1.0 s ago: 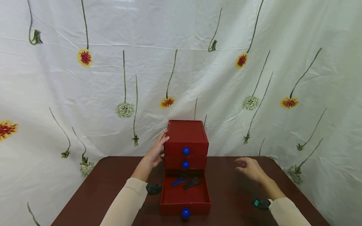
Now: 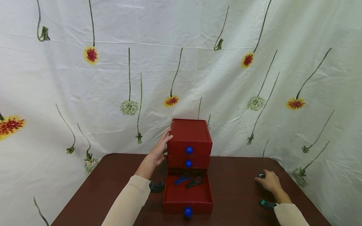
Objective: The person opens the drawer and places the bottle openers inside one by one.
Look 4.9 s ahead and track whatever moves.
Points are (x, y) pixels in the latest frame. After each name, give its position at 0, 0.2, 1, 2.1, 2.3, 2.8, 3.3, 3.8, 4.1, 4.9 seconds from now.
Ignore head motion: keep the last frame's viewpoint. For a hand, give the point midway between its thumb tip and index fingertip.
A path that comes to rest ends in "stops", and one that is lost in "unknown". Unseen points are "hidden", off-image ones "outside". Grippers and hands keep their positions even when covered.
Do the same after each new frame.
blue bottle opener with silver head: (262, 176) (262, 177) (259, 177) (236, 166) (233, 166) (219, 171) (203, 179) (182, 183) (183, 191) (185, 183)
right hand: (253, 173) (254, 174) (247, 176) (226, 166) (222, 166) (208, 171) (191, 178) (172, 184) (174, 180) (180, 204)

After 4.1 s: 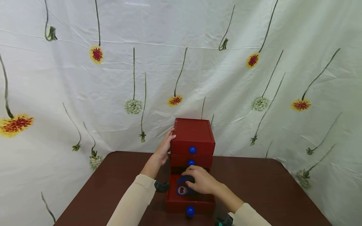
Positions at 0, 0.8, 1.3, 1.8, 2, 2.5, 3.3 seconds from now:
blue bottle opener with silver head: (186, 191) (188, 183) (188, 183) (188, 183) (188, 183) (188, 183) hidden
red drawer with blue knob: (191, 196) (191, 196) (191, 193) (191, 189) (191, 188) (190, 184) (190, 179)
right hand: (177, 179) (182, 203) (184, 214) (184, 205) (184, 203) (183, 196) (184, 185)

